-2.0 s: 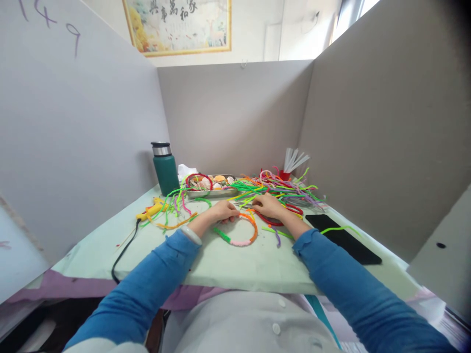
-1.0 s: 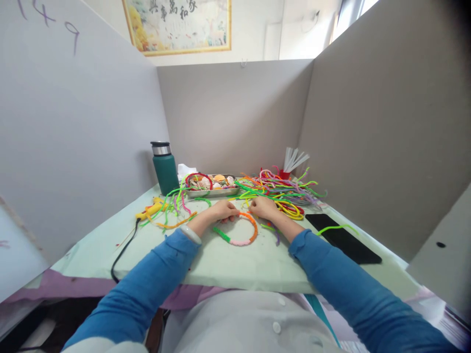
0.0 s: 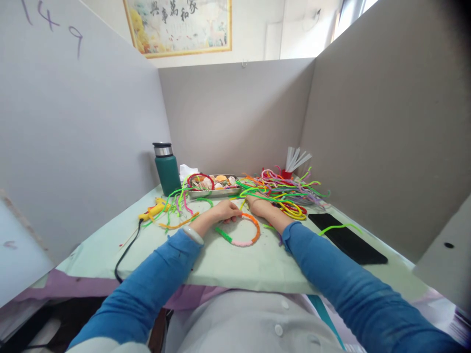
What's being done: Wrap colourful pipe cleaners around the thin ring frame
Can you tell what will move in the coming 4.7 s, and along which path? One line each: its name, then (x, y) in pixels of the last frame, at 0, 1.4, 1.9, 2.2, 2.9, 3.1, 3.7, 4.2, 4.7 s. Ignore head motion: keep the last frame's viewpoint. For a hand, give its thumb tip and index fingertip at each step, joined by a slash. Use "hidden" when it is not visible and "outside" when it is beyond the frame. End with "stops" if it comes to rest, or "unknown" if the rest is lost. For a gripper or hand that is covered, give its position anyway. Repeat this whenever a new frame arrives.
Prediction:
pale yellow pipe cleaner: hidden (247, 182) (249, 183) (249, 183) (259, 187) (260, 186) (262, 189) (258, 190) (252, 188)
left hand: (244, 214)/(240, 219) (241, 207)/(240, 208) (241, 202)/(239, 205) (245, 206)/(242, 210) (243, 206)/(241, 209) (239, 204)/(237, 206) (235, 202)/(235, 204) (230, 198)/(232, 201) (242, 200)/(243, 201)
right hand: (247, 200)/(246, 201) (245, 198)/(242, 201) (246, 192)/(248, 198) (247, 190)/(246, 199) (269, 177)/(267, 181) (272, 176)/(272, 178) (284, 177)/(284, 177) (283, 179)/(284, 179) (247, 191)/(244, 191)

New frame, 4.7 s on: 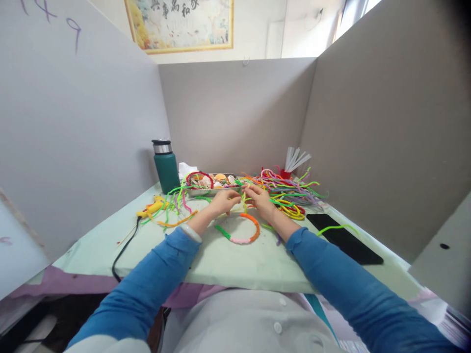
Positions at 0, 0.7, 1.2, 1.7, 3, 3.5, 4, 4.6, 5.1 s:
right hand: (246, 190)/(243, 190) (243, 193)/(241, 196) (243, 196)/(239, 195) (244, 195)/(242, 199) (243, 196)/(242, 200) (245, 200)/(249, 202) (243, 198)/(241, 199) (246, 200)/(252, 201) (241, 196)/(241, 198)

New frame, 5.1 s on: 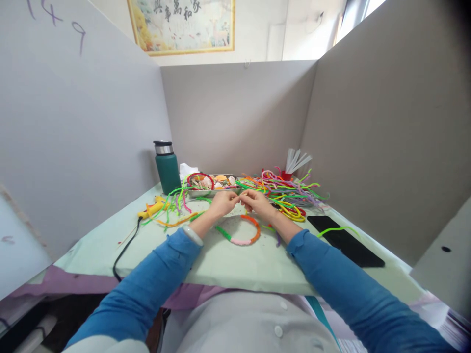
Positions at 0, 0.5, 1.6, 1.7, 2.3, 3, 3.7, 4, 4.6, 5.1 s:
pale yellow pipe cleaner: (255, 190) (256, 191) (262, 188) (263, 188) (263, 184) (267, 183) (266, 183) (263, 184) (267, 184) (257, 182)
left hand: (240, 197)/(238, 203) (238, 198)/(238, 205) (235, 200)/(235, 205) (234, 202)/(234, 207) (237, 201)/(239, 207) (240, 202)/(240, 207) (240, 203)/(240, 206) (238, 208)/(240, 210) (237, 197)/(236, 196) (250, 201)/(251, 205)
right hand: (241, 197)/(242, 200) (260, 182)/(258, 193) unknown

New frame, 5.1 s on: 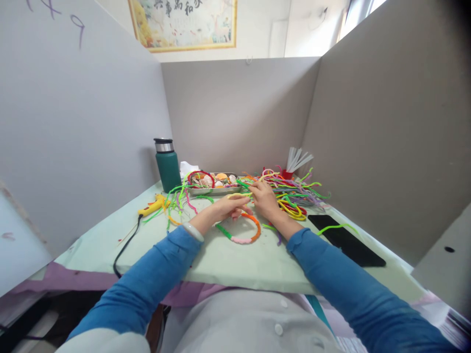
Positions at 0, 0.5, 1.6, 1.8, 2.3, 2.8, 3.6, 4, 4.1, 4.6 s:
left hand: (250, 199)/(251, 203) (239, 194)/(242, 192) (244, 199)/(244, 205) (244, 199)/(244, 206) (242, 208)/(239, 211) (239, 214)/(239, 215) (235, 212)/(240, 211) (239, 212)/(239, 215) stops
right hand: (253, 193)/(247, 190) (256, 194)/(250, 190) (245, 194)/(243, 200) (244, 196)/(243, 202) stops

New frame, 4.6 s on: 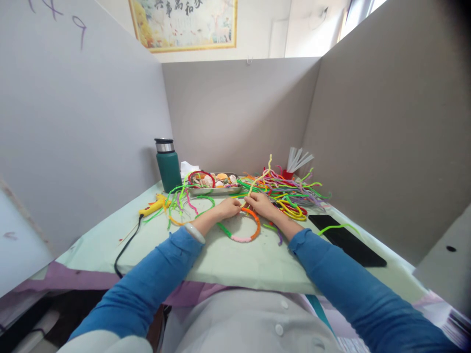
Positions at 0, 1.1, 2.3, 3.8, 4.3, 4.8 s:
pale yellow pipe cleaner: (260, 177) (257, 178) (259, 177) (257, 177) (251, 183) (252, 187)
left hand: (240, 211)/(240, 214) (245, 208)/(240, 212) (249, 206)/(241, 213) (247, 208)/(242, 211) (245, 202)/(243, 205) (244, 200)/(245, 201)

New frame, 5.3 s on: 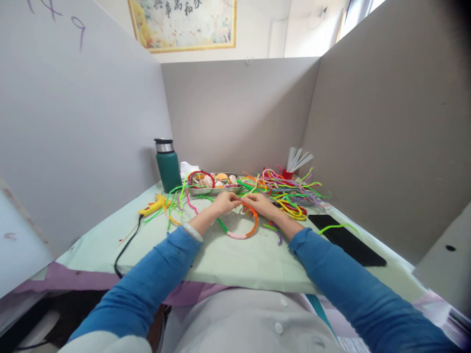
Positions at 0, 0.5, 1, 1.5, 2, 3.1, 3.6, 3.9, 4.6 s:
pale yellow pipe cleaner: (254, 187) (251, 190) (244, 204) stops

